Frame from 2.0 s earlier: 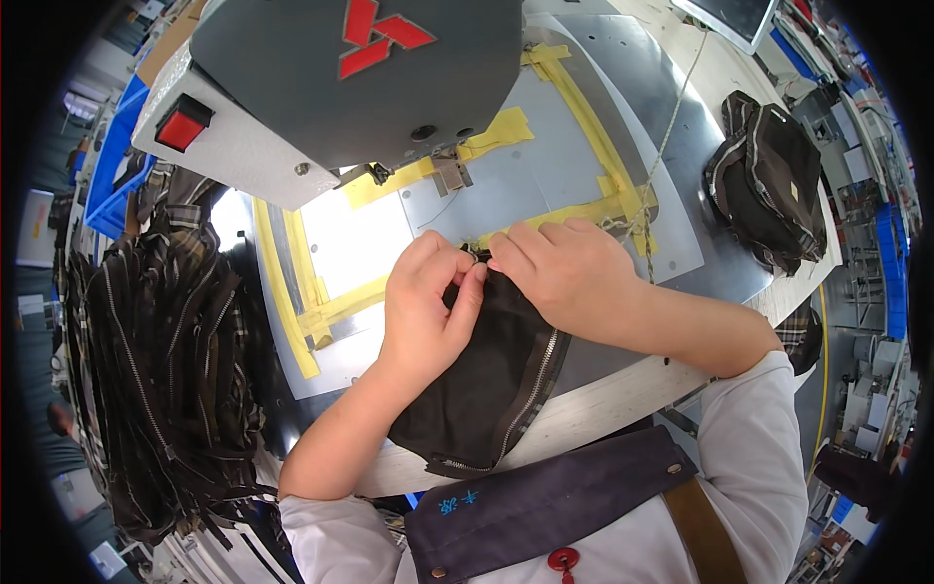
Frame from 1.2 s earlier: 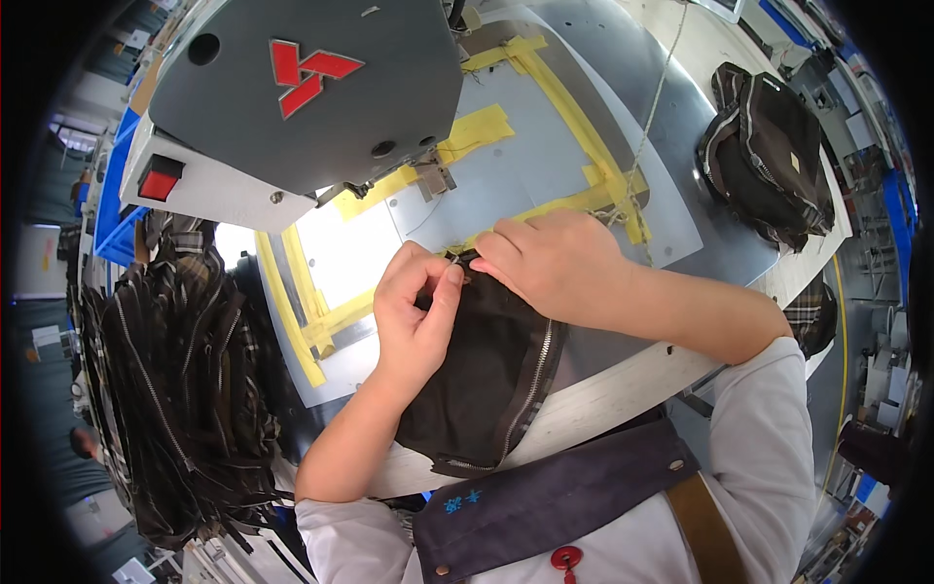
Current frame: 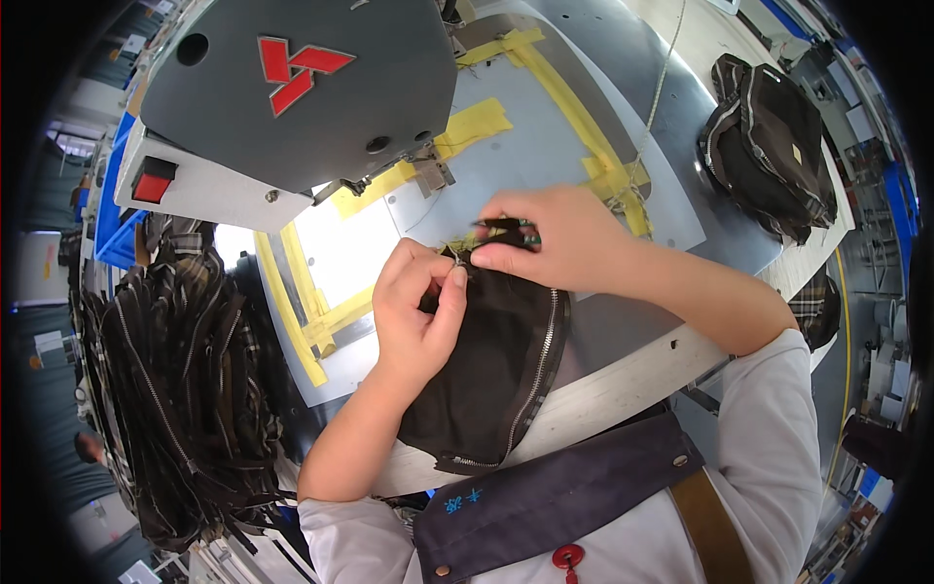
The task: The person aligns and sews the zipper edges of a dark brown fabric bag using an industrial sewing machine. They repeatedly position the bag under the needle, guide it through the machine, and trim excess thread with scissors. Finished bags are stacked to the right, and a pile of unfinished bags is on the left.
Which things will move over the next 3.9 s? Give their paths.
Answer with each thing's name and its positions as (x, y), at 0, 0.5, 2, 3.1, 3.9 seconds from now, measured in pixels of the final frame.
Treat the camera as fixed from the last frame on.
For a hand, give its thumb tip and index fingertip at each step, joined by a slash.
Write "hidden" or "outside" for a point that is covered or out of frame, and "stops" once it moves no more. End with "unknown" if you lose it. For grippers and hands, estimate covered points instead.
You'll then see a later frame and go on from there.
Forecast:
dark brown zippered fabric bag: (486, 365) (491, 354) (499, 349) (502, 363) (483, 357)
green-handled thread snips: (506, 225) (515, 201) (555, 170) (651, 193) (679, 207)
left hand: (465, 273)/(458, 277) (458, 277)/(452, 285) (475, 254)/(448, 218) (509, 271)/(501, 245) (450, 259)/(439, 247)
right hand: (491, 257)/(501, 238) (487, 236)/(504, 229) (519, 158)/(527, 153) (619, 181)/(634, 163) (653, 10)/outside

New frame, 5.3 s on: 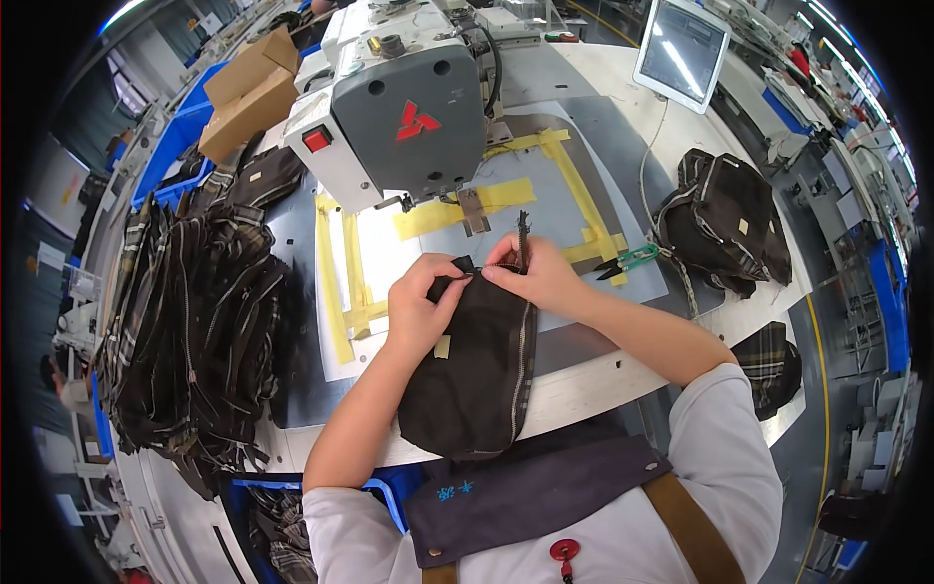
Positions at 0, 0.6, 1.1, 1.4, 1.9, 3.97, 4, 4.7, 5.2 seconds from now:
dark brown zippered fabric bag: (470, 365) (471, 367) (473, 360) (472, 353) (470, 341) (476, 349) stops
right hand: (486, 275)/(493, 267) (491, 279)/(496, 271) (478, 262)/(485, 266) (479, 260)/(484, 258) (502, 239)/(486, 232) (483, 265)/(484, 264) (483, 264)/(484, 264) (477, 265)/(479, 263) (472, 248)/(477, 247)

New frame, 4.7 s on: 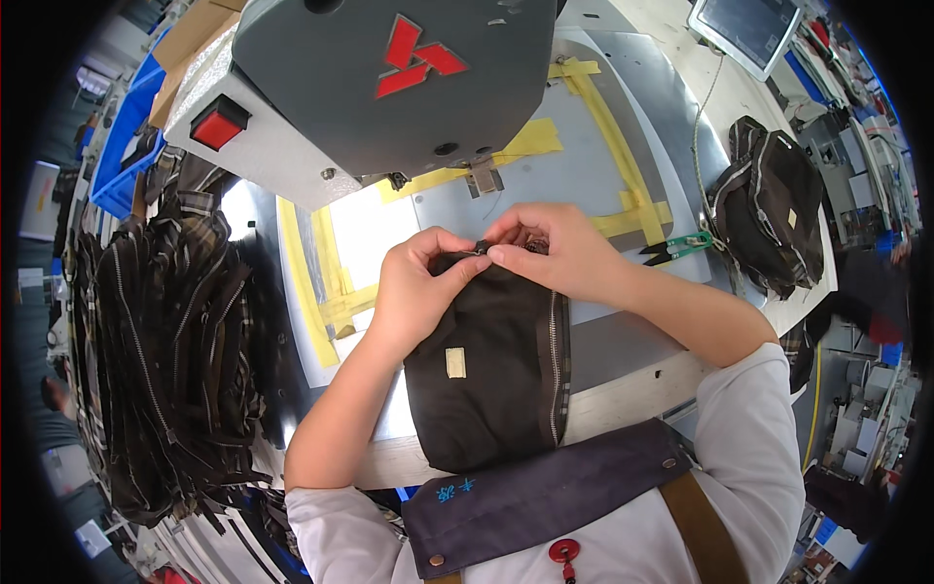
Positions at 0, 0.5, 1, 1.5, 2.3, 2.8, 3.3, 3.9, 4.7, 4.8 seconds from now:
dark brown zippered fabric bag: (489, 365) (495, 364) (493, 360) (493, 359) (493, 359) (490, 358) (507, 337) (508, 306) stops
left hand: (482, 261)/(471, 253) (484, 263)/(478, 256) (477, 255)/(471, 249) (476, 253)/(470, 247) (476, 254)/(467, 248) (470, 249)/(463, 240) (472, 221)/(462, 220) (466, 188)/(450, 181) (468, 183)/(458, 169) (468, 181)/(455, 168)
right hand: (495, 254)/(496, 248) (488, 230)/(493, 225) (497, 250)/(503, 244) (501, 248)/(506, 240) (492, 244)/(494, 236) (496, 247)/(499, 234) (510, 205)/(513, 200) (501, 175)/(500, 168) (514, 200)/(496, 189) (513, 201)/(494, 191)

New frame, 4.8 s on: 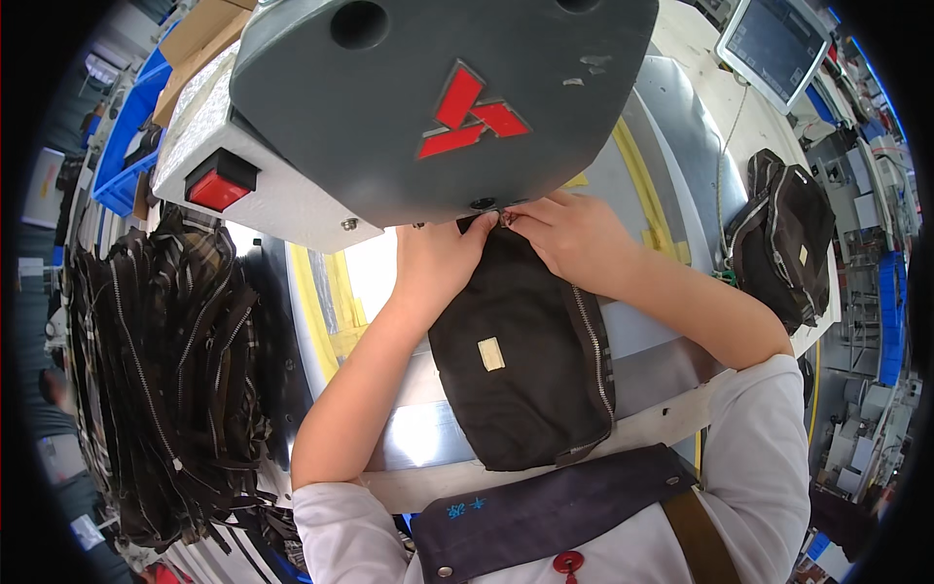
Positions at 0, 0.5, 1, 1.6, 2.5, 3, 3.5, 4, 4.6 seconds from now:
left hand: (487, 211)/(474, 196) (476, 211)/(464, 197) (487, 261)/(488, 228) (487, 264)/(489, 232) (487, 262)/(500, 228) (488, 262)/(502, 228) (489, 262)/(504, 228) (486, 266)/(493, 227) (487, 268)/(494, 230)
right hand: (533, 235)/(514, 224) (528, 238)/(504, 222) (532, 214)/(527, 202) (529, 210)/(521, 202) (516, 215)/(518, 207) (525, 204)/(525, 193) (526, 216)/(521, 204) (524, 231)/(520, 215) (524, 221)/(525, 213)

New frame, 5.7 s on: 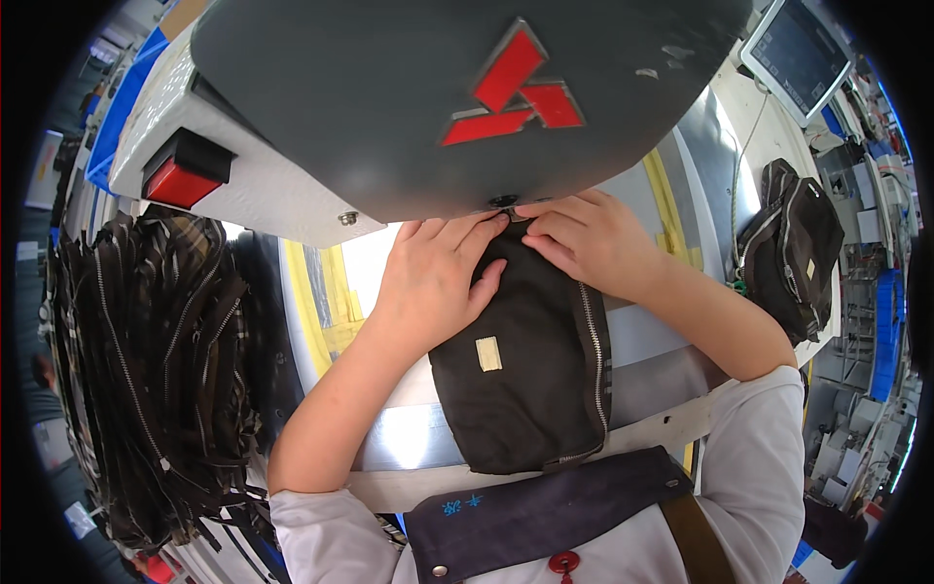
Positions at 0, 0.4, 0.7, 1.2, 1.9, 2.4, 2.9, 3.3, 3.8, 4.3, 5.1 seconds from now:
left hand: (489, 264)/(499, 224) (490, 262)/(498, 224) (489, 262)/(499, 224) (491, 261)/(502, 223) (491, 264)/(501, 223) (487, 267)/(499, 225) (489, 266)/(500, 221) (487, 266)/(493, 220) (489, 266)/(495, 221) (485, 264)/(491, 219) (482, 245)/(484, 209)
right hand: (538, 241)/(537, 225) (515, 205)/(525, 197) (571, 223)/(578, 220) (537, 213)/(534, 197) (547, 238)/(527, 206) (535, 227)/(527, 213) (539, 226)/(525, 208) (544, 233)/(525, 210) (543, 234)/(524, 209) (545, 235)/(525, 210) (543, 217)/(526, 199)

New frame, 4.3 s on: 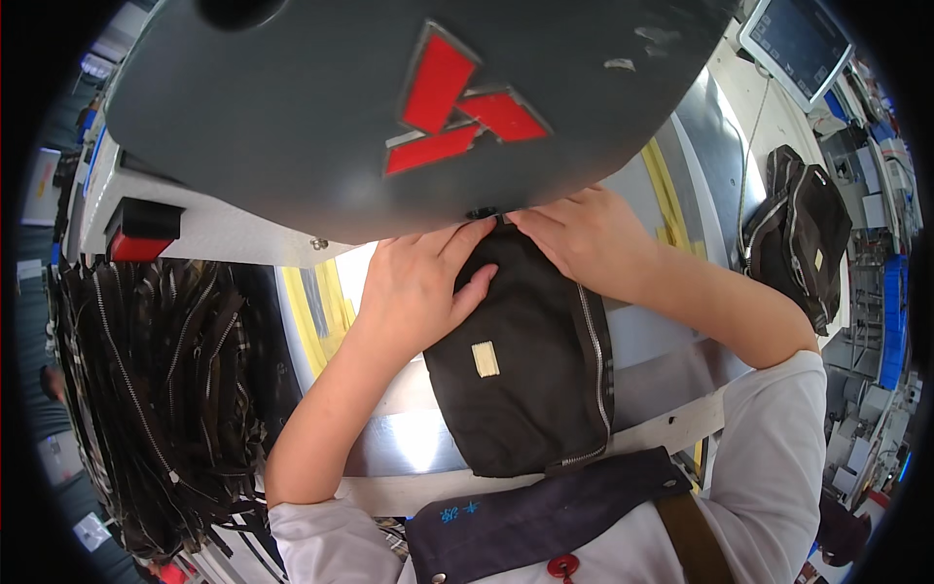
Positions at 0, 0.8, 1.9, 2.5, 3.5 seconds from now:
dark brown zippered fabric bag: (520, 353) (519, 341) (527, 347) (524, 336) (495, 418)
left hand: (480, 268)/(484, 222) (477, 248)/(477, 211) (487, 264)/(487, 222) (482, 244)/(479, 210) (473, 311)/(475, 294)
right hand: (541, 235)/(519, 210) (538, 216)/(520, 198) (544, 227)/(525, 206) (544, 212)/(524, 196) (545, 350)/(531, 332)

